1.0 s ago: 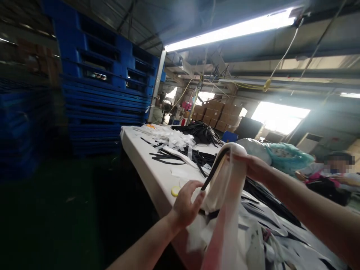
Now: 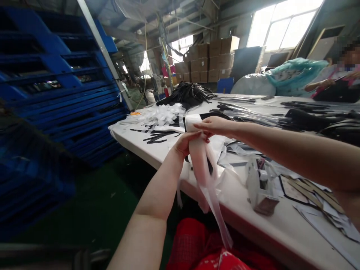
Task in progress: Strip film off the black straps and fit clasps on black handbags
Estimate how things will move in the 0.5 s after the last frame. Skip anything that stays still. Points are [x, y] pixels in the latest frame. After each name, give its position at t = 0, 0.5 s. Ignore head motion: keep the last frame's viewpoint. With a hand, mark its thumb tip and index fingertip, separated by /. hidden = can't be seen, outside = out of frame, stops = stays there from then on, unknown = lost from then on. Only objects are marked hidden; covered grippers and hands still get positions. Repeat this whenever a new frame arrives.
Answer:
left hand: [200, 131]/[204, 133] [193, 113]/[195, 112]
right hand: [192, 125]/[203, 133] [206, 145]/[205, 142]

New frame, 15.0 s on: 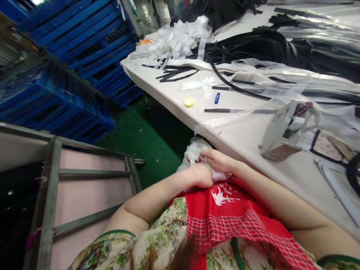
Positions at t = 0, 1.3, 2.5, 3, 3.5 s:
bundle of white translucent film strips: [198, 156] [199, 165] [204, 176] [203, 172] [201, 173]
left hand: [209, 183]/[210, 179] [214, 165]/[213, 153] [226, 157]/[226, 174] [229, 178]/[233, 176] [225, 173]/[226, 171]
right hand: [207, 161]/[203, 166] [213, 142]/[218, 148] [223, 159]/[228, 166] [230, 174]/[235, 184] [230, 176]/[223, 175]

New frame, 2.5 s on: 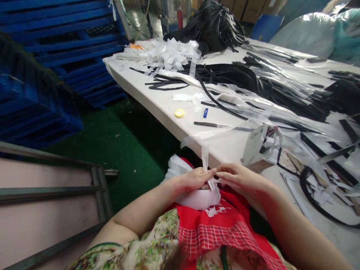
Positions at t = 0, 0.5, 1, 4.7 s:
bundle of white translucent film strips: [197, 191] [195, 187] [192, 187] [194, 176]
left hand: [218, 171]/[217, 188] [222, 193]/[223, 190] [215, 187]/[216, 185] [202, 175]/[205, 179]
right hand: [215, 173]/[219, 180] [222, 188]/[226, 198] [220, 190]/[213, 189] [209, 178]/[205, 179]

